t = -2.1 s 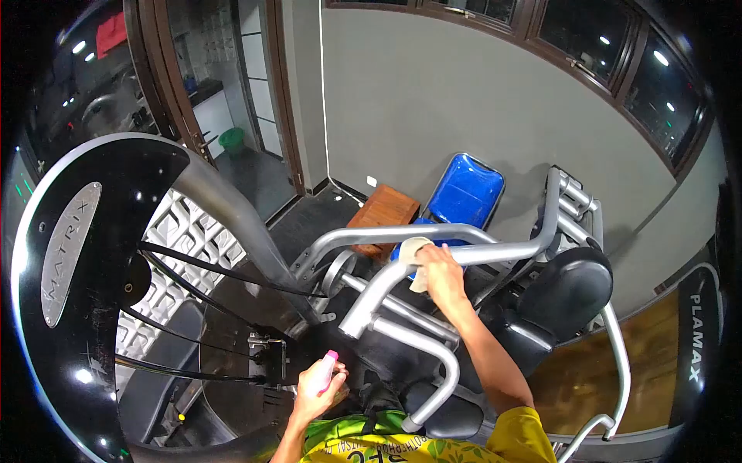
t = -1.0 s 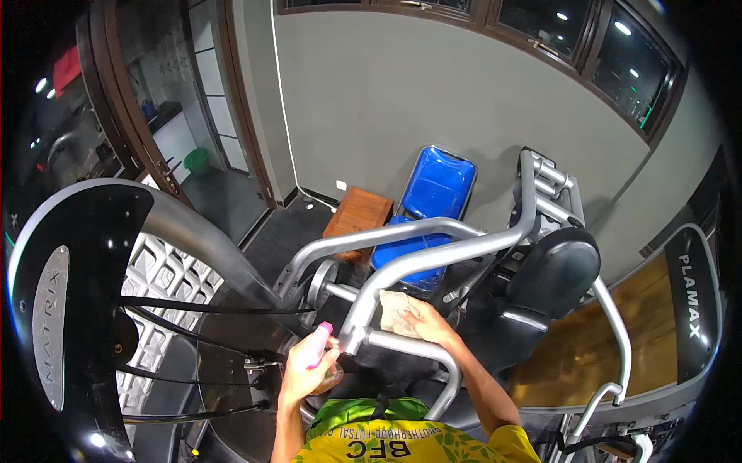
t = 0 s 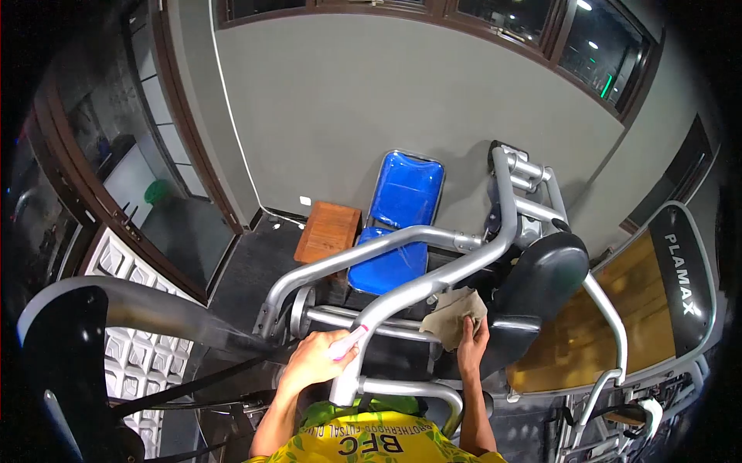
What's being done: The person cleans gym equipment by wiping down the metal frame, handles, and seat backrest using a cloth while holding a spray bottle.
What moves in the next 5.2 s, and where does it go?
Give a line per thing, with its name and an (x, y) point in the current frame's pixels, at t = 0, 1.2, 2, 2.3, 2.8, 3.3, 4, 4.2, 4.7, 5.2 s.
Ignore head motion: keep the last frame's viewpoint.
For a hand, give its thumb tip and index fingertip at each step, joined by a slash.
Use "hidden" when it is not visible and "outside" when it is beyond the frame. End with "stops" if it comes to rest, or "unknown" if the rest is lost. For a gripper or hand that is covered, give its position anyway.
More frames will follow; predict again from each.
spray bottle with pink nozzle: (342, 347) (430, 300) (323, 319) (318, 329) (329, 328) (318, 328) (298, 334) (294, 343) (305, 328) (302, 334)
beige cleaning cloth: (453, 316) (484, 338) (395, 315) (393, 300) (417, 289) (395, 295) (374, 311) (418, 285) (386, 301) (395, 295)
left hand: (355, 354)/(348, 347) (439, 307)/(431, 300) (344, 321)/(340, 312) (337, 332)/(333, 323) (345, 334)/(343, 327) (335, 331)/(332, 325) (316, 336)/(315, 330) (311, 344)/(310, 338) (323, 331)/(321, 325) (321, 336)/(321, 328)
right hand: (467, 318)/(468, 306) (498, 339)/(502, 330) (412, 311)/(408, 300) (393, 307)/(396, 287) (418, 305)/(415, 284) (404, 296)/(397, 284) (362, 309)/(366, 311) (406, 282)/(407, 278) (395, 328)/(370, 313) (394, 316)/(382, 302)

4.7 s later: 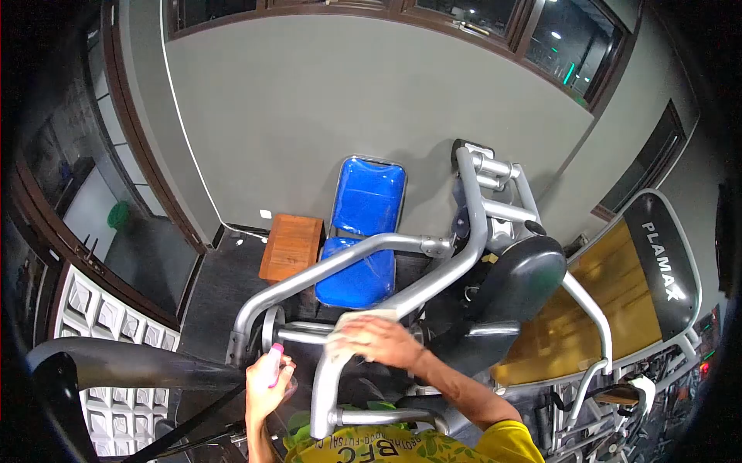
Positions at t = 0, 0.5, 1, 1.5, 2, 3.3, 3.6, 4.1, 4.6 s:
spray bottle with pink nozzle: (272, 368) (268, 380) (296, 393) (303, 393) (288, 392) (364, 361) (356, 364) (361, 363) (364, 363)
beige cleaning cloth: (354, 330) (362, 323) (380, 333) (365, 363) (363, 356) (431, 293) (399, 308) (400, 299) (391, 298)
left hand: (291, 369)/(288, 363) (289, 380)/(287, 372) (323, 389)/(324, 382) (329, 390)/(329, 382) (317, 388)/(316, 382) (379, 361)/(382, 355) (369, 364)/(373, 359) (374, 365)/(380, 360) (376, 363)/(379, 360)
right hand: (367, 356)/(338, 345) (364, 344)/(350, 332) (387, 346)/(378, 341) (374, 358)/(372, 343) (372, 343)/(371, 332) (425, 315)/(434, 290) (407, 335)/(389, 319) (404, 322)/(392, 306) (403, 312)/(390, 298)

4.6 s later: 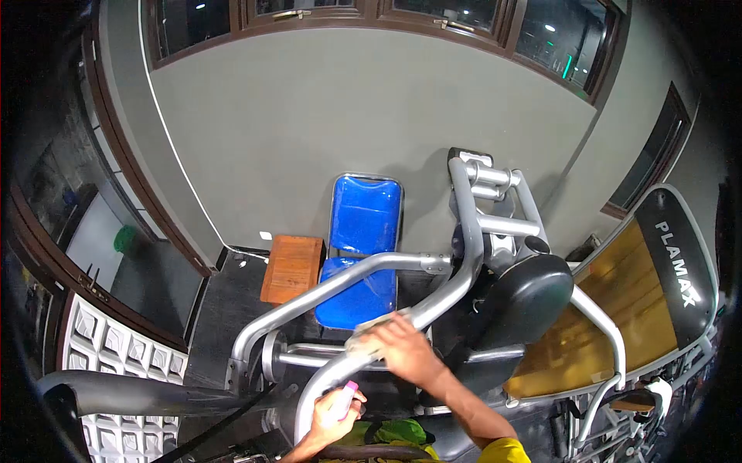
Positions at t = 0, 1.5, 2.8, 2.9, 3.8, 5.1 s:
spray bottle with pink nozzle: (344, 402) (343, 399) (370, 393) (377, 397) (399, 362) (394, 350)
beige cleaning cloth: (371, 336) (377, 337) (394, 333) (409, 327) (444, 352) (458, 270)
left hand: (357, 402)/(360, 399) (360, 396)/(363, 392) (386, 405)/(387, 389) (391, 403)/(394, 391) (417, 360)/(416, 354) (412, 350)/(409, 347)
right hand: (385, 349)/(370, 336) (364, 346)/(368, 344) (396, 359)/(382, 346) (413, 348)/(399, 334) (457, 356)/(462, 344) (462, 289)/(461, 273)

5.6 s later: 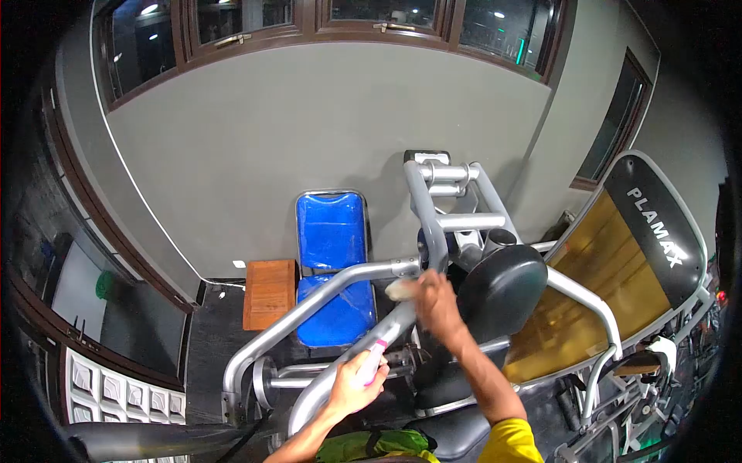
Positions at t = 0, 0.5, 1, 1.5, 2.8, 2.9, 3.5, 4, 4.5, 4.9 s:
spray bottle with pink nozzle: (370, 365) (374, 370) (387, 379) (386, 379) (374, 371) (375, 372) (367, 373) (369, 364) (374, 373) (373, 374)
beige cleaning cloth: (402, 289) (369, 320) (373, 321) (362, 335) (420, 288) (414, 288) (415, 302) (399, 318) (412, 329) (407, 317)
left hand: (387, 367)/(384, 364) (391, 373)/(389, 367) (403, 386)/(402, 377) (400, 387)/(400, 379) (388, 377)/(388, 369) stops
right hand: (421, 295)/(409, 285) (376, 321)/(366, 314) (369, 326)/(367, 321) (366, 335)/(357, 328) (433, 303)/(429, 289) (427, 302)/(422, 289) (428, 313)/(422, 295) (415, 332)/(404, 317) (407, 339)/(422, 322) (413, 330)/(412, 315)

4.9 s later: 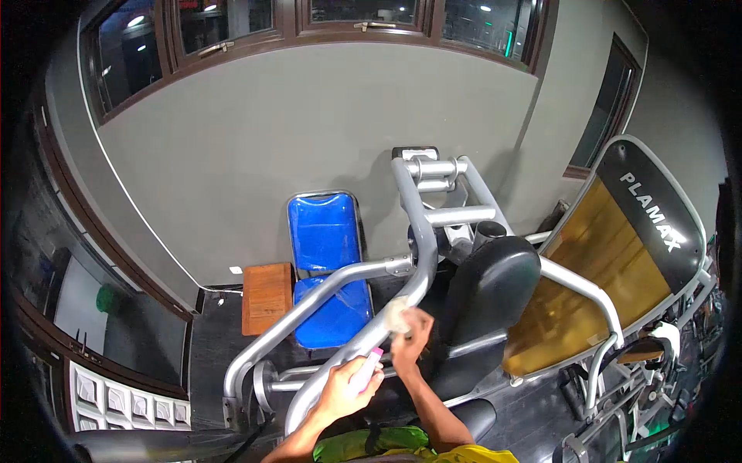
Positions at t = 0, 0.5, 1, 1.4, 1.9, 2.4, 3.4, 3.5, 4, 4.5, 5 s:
spray bottle with pink nozzle: (364, 373) (365, 372) (364, 372) (370, 379) (372, 378) (360, 371) (406, 322) (406, 322) (399, 334) (387, 326) (388, 349)
beige cleaning cloth: (398, 315) (394, 284) (393, 276) (382, 291) (375, 317) (373, 304) (475, 317) (473, 287) (415, 214) (416, 280) (430, 206)
left hand: (379, 376)/(378, 368) (381, 374)/(378, 369) (381, 375)/(379, 368) (386, 382)/(384, 374) (386, 380)/(384, 373) (383, 370)/(382, 357) (427, 313)/(426, 301) (426, 316)/(425, 304) (416, 330)/(417, 321) (406, 321)/(406, 309) (405, 345)/(407, 336)
right hand: (404, 327)/(403, 312) (404, 288)/(404, 281) (401, 276)/(404, 271) (393, 293)/(392, 286) (373, 313)/(364, 311) (382, 303)/(372, 300) (482, 323)/(489, 303) (482, 293)/(485, 269) (417, 220)/(413, 213) (425, 298)/(416, 281) (435, 225)/(438, 198)

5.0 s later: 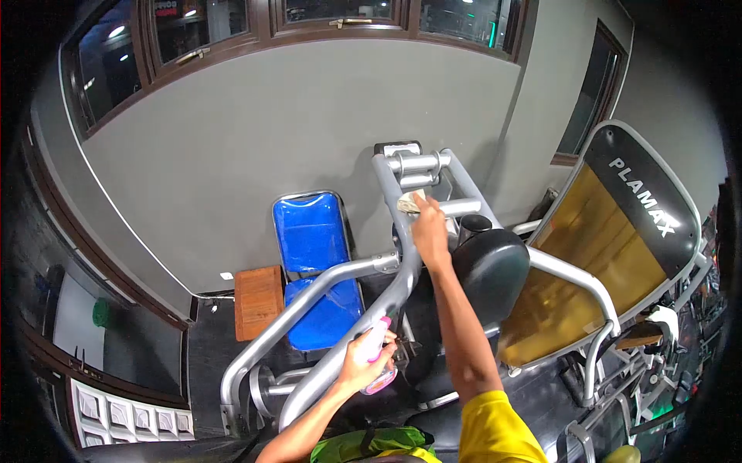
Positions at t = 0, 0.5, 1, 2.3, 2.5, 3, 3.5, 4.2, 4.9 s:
spray bottle with pink nozzle: (374, 351) (363, 343) (357, 340) (273, 439) (257, 453) outside outside outside outside
beige cleaning cloth: (412, 203) (416, 237) (388, 243) (336, 350) (313, 369) (283, 424) outside outside outside
left hand: (392, 346)/(393, 337) (383, 338)/(383, 329) (376, 337)/(376, 326) (288, 433)/(288, 427) (272, 447)/(270, 440) outside/(233, 458) outside outside outside
right hand: (418, 221)/(420, 194) (415, 260)/(420, 240) (400, 249)/(398, 238) (310, 368)/(309, 358) (298, 388)/(295, 379) (290, 449)/(273, 439) outside outside outside

